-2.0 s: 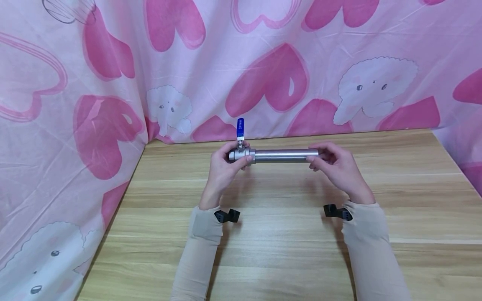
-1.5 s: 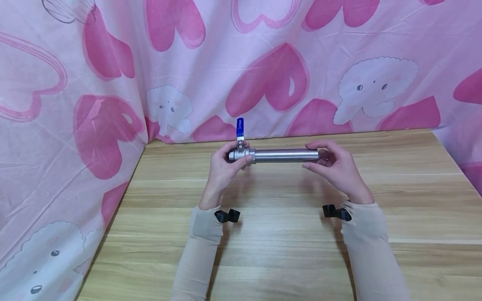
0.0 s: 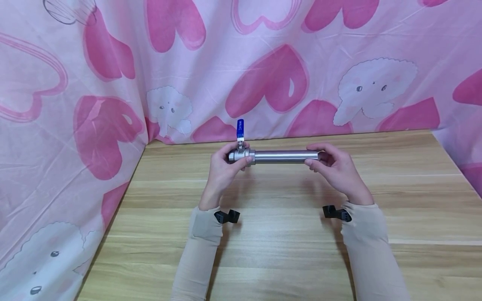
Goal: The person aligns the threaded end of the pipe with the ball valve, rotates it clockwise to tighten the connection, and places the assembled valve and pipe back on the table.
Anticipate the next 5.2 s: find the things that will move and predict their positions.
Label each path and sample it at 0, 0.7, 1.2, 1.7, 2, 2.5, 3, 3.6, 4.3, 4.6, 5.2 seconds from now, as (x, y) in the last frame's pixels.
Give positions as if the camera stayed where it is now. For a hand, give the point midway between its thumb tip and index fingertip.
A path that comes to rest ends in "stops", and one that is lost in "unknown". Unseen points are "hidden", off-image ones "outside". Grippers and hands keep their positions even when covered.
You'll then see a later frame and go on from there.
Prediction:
steel ball valve with blue handle: (241, 154) (242, 154) (242, 155) (245, 158) (245, 159) (246, 159) (247, 163) (249, 165) (250, 168) (251, 170) (252, 172)
stainless steel pipe: (286, 157) (287, 157) (288, 157) (289, 156) (289, 156) (289, 158) (288, 160) (288, 164) (287, 168) (287, 169) (288, 173)
left hand: (250, 150) (251, 152) (251, 153) (252, 157) (252, 158) (252, 160) (254, 165) (255, 170) (256, 174) (256, 176) (257, 178)
right hand: (309, 155) (310, 154) (311, 152) (313, 150) (311, 150) (311, 152) (308, 156) (308, 164) (307, 170) (307, 171) (307, 175)

